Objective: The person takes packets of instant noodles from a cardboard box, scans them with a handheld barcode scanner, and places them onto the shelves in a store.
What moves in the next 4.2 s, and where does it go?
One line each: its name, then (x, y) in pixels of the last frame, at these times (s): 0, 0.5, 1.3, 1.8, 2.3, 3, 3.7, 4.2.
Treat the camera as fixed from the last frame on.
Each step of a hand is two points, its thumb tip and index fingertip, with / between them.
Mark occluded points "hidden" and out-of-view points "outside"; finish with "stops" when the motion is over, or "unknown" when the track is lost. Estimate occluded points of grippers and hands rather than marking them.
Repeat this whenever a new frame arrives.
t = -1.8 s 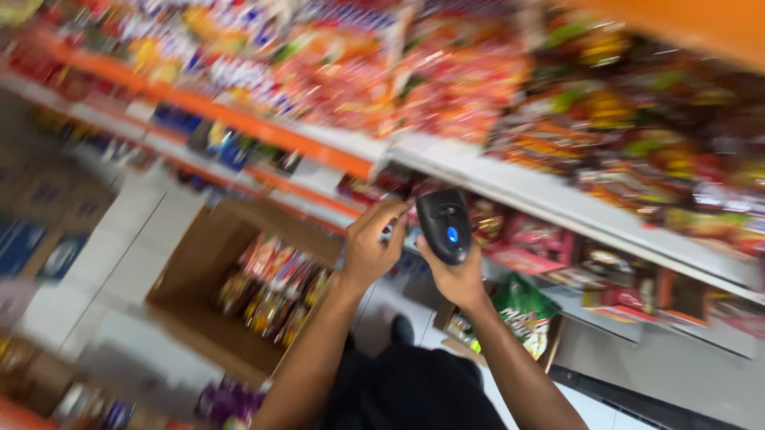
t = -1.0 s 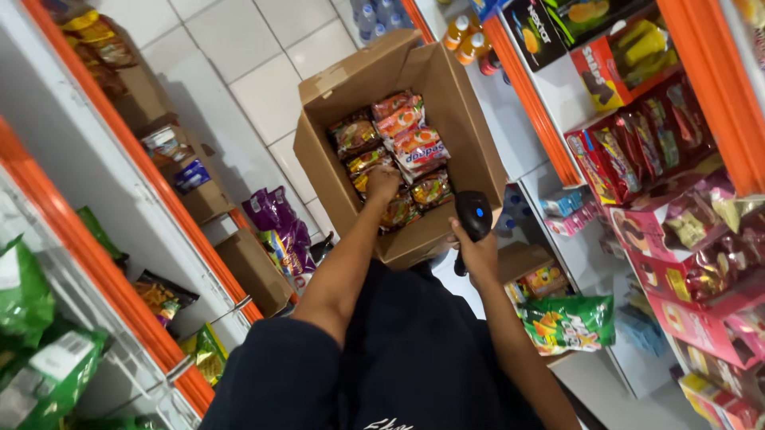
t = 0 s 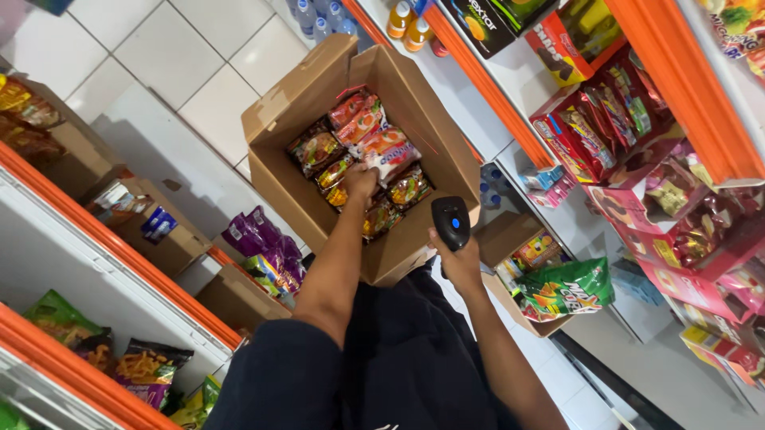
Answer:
black handheld barcode scanner: (451, 222) (472, 213) (496, 209) (493, 206) (497, 216) (482, 252) (657, 329) (641, 362)
red and white Sedaap noodle packet: (387, 153) (419, 196) (430, 189) (422, 184) (419, 164) (444, 164) (630, 270) (677, 283)
left hand: (378, 169)/(372, 164) (377, 199)/(382, 205) (387, 179)/(412, 175) (403, 190)/(413, 186) (423, 183)/(421, 168) (438, 176)/(444, 164) (611, 293)/(611, 267) (657, 306)/(655, 281)
right hand: (432, 234)/(432, 231) (456, 214)/(455, 207) (460, 212)/(475, 206) (460, 216)/(473, 203) (471, 220)/(470, 216) (457, 265)/(455, 262) (616, 319)/(632, 313) (615, 363)/(617, 355)

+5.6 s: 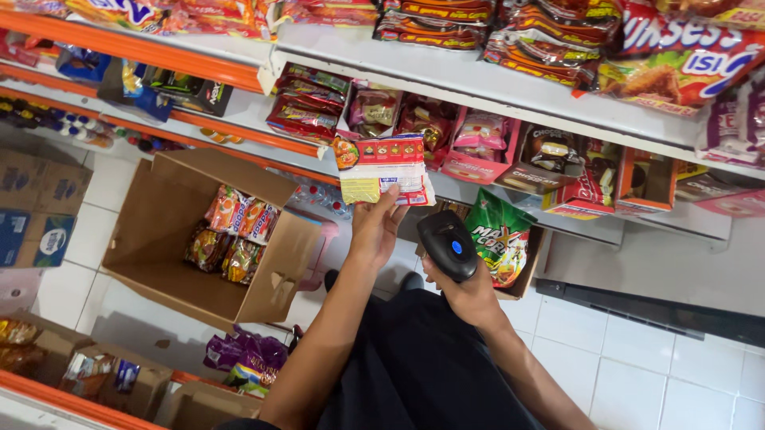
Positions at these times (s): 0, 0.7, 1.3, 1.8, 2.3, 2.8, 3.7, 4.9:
black handheld barcode scanner: (448, 245) (453, 189) outside outside outside outside (308, 240) (280, 229)
red and white Sedaap noodle packet: (382, 170) (377, 188) outside outside outside outside outside outside
left hand: (393, 190)/(391, 179) (350, 215)/(337, 182) (167, 35)/outside outside outside outside (279, 279)/(280, 273) (257, 237)/(232, 224)
right hand: (426, 266)/(427, 257) (408, 217)/(421, 189) outside outside outside outside (307, 261)/(315, 256) (269, 240)/(282, 241)

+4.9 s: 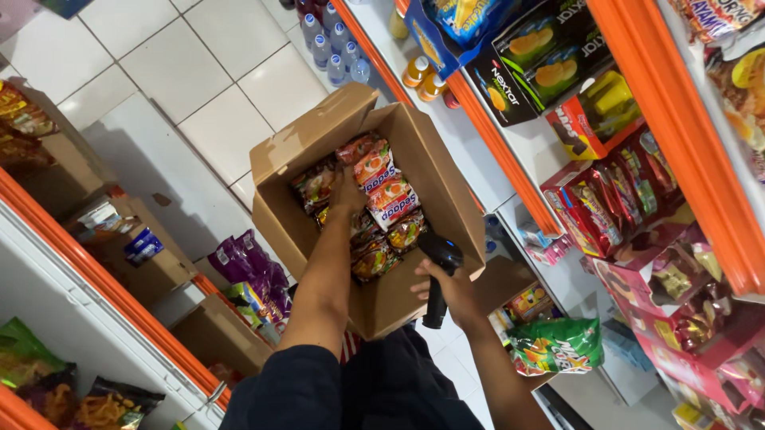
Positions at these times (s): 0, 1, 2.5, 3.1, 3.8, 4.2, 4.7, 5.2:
black handheld barcode scanner: (440, 254) (465, 286) outside outside outside outside outside outside
red and white Sedaap noodle packet: (368, 160) (422, 253) outside outside outside outside outside outside
left hand: (366, 196)/(347, 158) (404, 261)/(392, 242) outside outside outside outside outside outside
right hand: (427, 262)/(426, 261) (450, 302)/(445, 298) outside outside outside outside outside outside

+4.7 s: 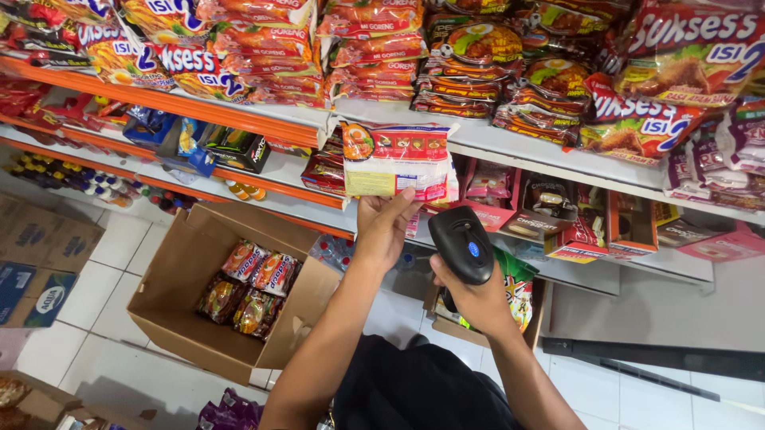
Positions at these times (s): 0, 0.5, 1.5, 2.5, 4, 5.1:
black handheld barcode scanner: (463, 245) (429, 226) (403, 221) (408, 222) (478, 40) outside
red and white Sedaap noodle packet: (398, 161) (369, 143) (355, 131) (363, 140) (381, 20) outside
left hand: (410, 191)/(405, 172) (374, 170)/(375, 153) (344, 151)/(352, 139) (339, 155)/(356, 144) (345, 61)/(354, 33) outside
right hand: (433, 262)/(438, 258) (398, 244)/(404, 240) (372, 239)/(379, 237) (379, 240)/(385, 231) (427, 50)/(452, 23) outside

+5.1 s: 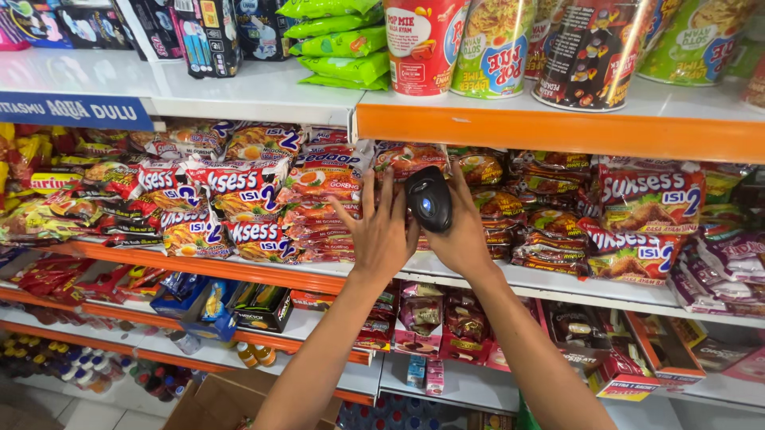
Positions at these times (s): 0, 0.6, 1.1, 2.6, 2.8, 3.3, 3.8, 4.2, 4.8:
black handheld barcode scanner: (429, 199) (371, 357) outside (334, 394) (333, 377) (353, 365) (382, 353) (359, 380) (356, 392)
red and white Sedaap noodle packet: (410, 165) (405, 186) stops
red and white Sedaap noodle packet: outside outside outside outside (293, 424) (298, 370) (313, 357) (290, 335) (298, 330)
left hand: (413, 216)/(402, 186) (338, 371)/(339, 366) outside outside outside (285, 395)/(285, 382) (306, 374)/(307, 360) (284, 353)/(284, 342) (288, 352)/(295, 341)
right hand: (420, 217)/(427, 183) (361, 379)/(362, 357) outside (321, 398)/(327, 402) (318, 397)/(324, 392) (329, 389)/(337, 372) (350, 374)/(363, 356) (340, 398)/(343, 389) (332, 417)/(339, 408)

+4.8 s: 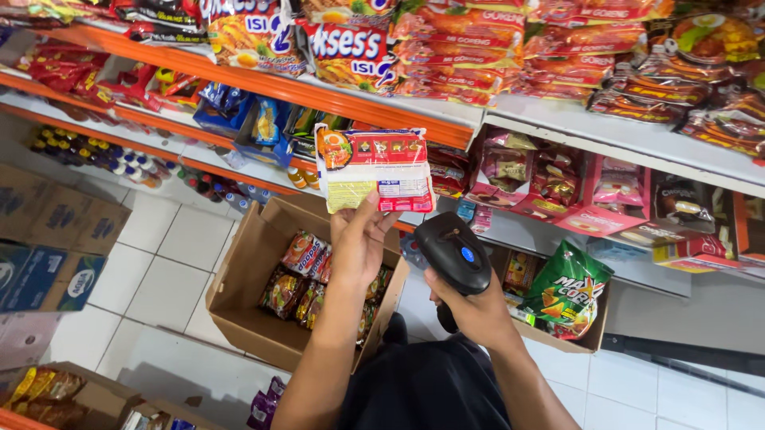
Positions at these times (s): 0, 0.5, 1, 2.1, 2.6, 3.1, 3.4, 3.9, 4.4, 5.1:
black handheld barcode scanner: (454, 253) (538, 212) (628, 208) (652, 251) (669, 254) (714, 221) (741, 211) (674, 214) (651, 249) (713, 221)
red and white Sedaap noodle packet: (374, 170) (434, 185) (487, 163) (559, 135) (575, 134) (569, 155) (592, 182) (583, 247) (613, 185) (613, 189)
left hand: (370, 198)/(375, 185) (450, 215)/(450, 194) (522, 198)/(503, 171) (611, 177)/(585, 144) (629, 179)/(604, 143) (606, 199)/(583, 166) (519, 185)/(516, 166) (603, 241)/(593, 231) (594, 195)/(589, 197) (606, 207)/(592, 199)
right hand: (427, 275)/(432, 266) (484, 229)/(506, 215) (569, 218)/(583, 210) (619, 279)/(614, 267) (634, 280)/(629, 265) (645, 222)/(666, 213) (675, 216)/(709, 206) (634, 244)/(646, 226) (623, 278)/(617, 263) (680, 224)/(668, 206)

